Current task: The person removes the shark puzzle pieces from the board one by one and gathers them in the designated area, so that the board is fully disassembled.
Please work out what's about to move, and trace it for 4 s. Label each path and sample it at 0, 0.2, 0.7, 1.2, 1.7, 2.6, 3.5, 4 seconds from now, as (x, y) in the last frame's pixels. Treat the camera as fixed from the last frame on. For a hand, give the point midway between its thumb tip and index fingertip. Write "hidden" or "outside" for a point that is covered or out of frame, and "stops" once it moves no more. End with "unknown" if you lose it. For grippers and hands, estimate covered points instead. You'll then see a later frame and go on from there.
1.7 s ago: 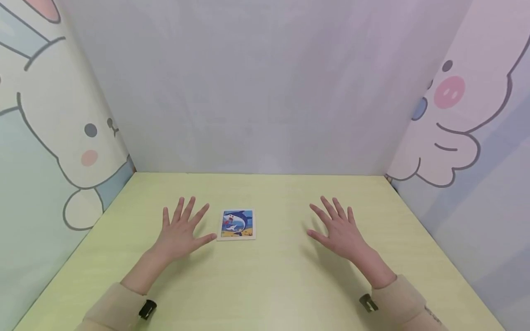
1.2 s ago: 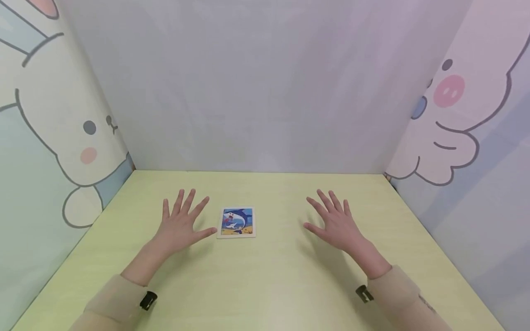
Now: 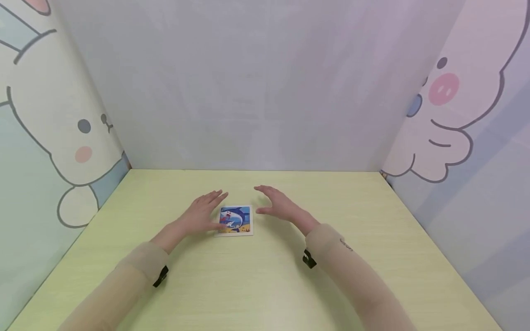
light blue corner puzzle piece: (245, 211) (245, 211) (245, 211) (245, 210) (245, 210) (246, 207) (276, 201) (291, 203)
left hand: (224, 212) (227, 216) (228, 221) (228, 223) unknown
right hand: (255, 201) (250, 205) (247, 212) (247, 213) (247, 212) (249, 206) (280, 200) (294, 202)

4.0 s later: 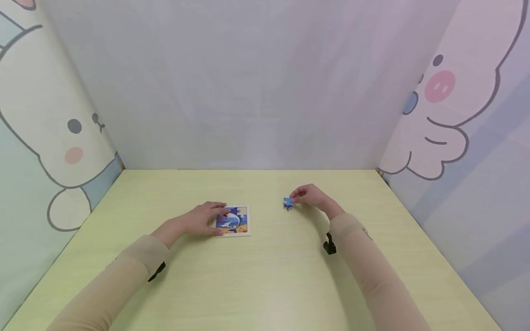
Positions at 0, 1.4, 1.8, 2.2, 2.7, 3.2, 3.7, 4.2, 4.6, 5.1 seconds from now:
right hand: (291, 201) (269, 200) (249, 207) (238, 211) (236, 213) (237, 213) (237, 211) (235, 209) (235, 209) (242, 204)

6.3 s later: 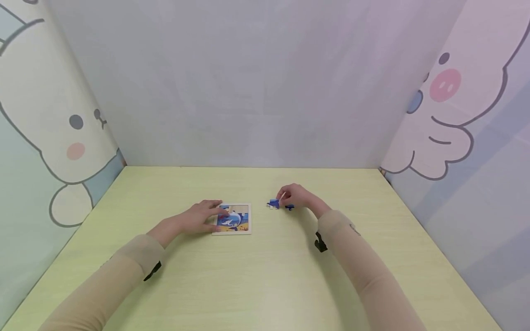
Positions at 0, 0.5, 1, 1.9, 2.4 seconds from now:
right hand: (279, 204) (279, 202) (267, 199) (233, 208) (228, 212)

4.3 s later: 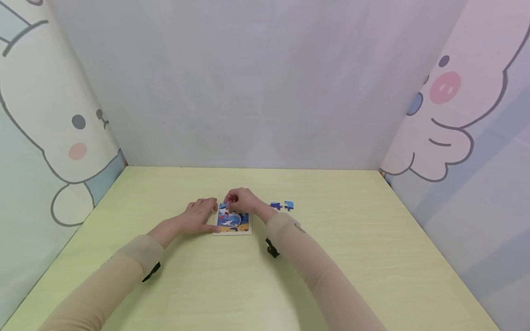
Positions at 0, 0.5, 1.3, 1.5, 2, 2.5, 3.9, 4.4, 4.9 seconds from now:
blue and white corner puzzle piece: (224, 208) (225, 207) (224, 206) (229, 204) (246, 198) (258, 202) stops
right hand: (224, 207) (224, 207) (226, 205) (230, 201) (247, 195) (260, 199) (247, 216) (244, 223) (244, 223)

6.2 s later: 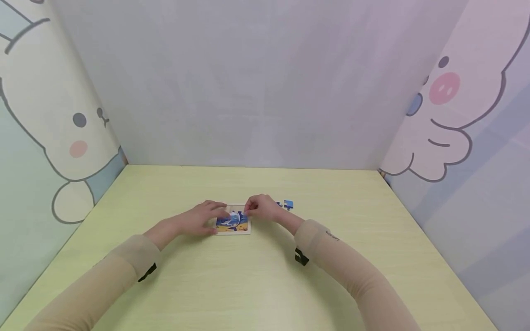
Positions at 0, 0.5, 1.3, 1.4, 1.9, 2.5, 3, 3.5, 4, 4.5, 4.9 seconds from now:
blue shark-body edge puzzle piece: (243, 216) (245, 214) (278, 211) (282, 212) (293, 218) stops
right hand: (244, 215) (248, 211) (281, 210) (285, 212) (296, 217) (292, 215) (266, 212) (242, 212) (232, 216) stops

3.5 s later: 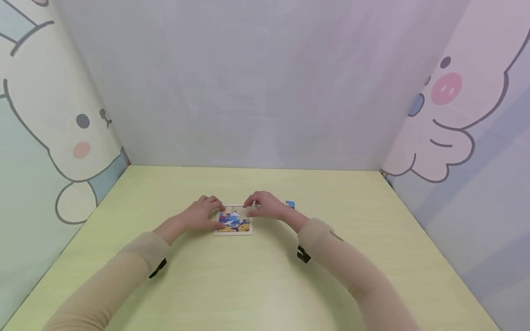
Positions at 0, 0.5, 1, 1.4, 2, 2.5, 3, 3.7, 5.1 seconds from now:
blue and white center puzzle piece: (233, 220) (233, 220) (234, 219) (234, 219) (234, 218) (238, 213) (256, 213) (277, 218) (278, 221)
right hand: (244, 213) (234, 216) (233, 219) (233, 219) (233, 215) (237, 209) (256, 209) (277, 214) (256, 207)

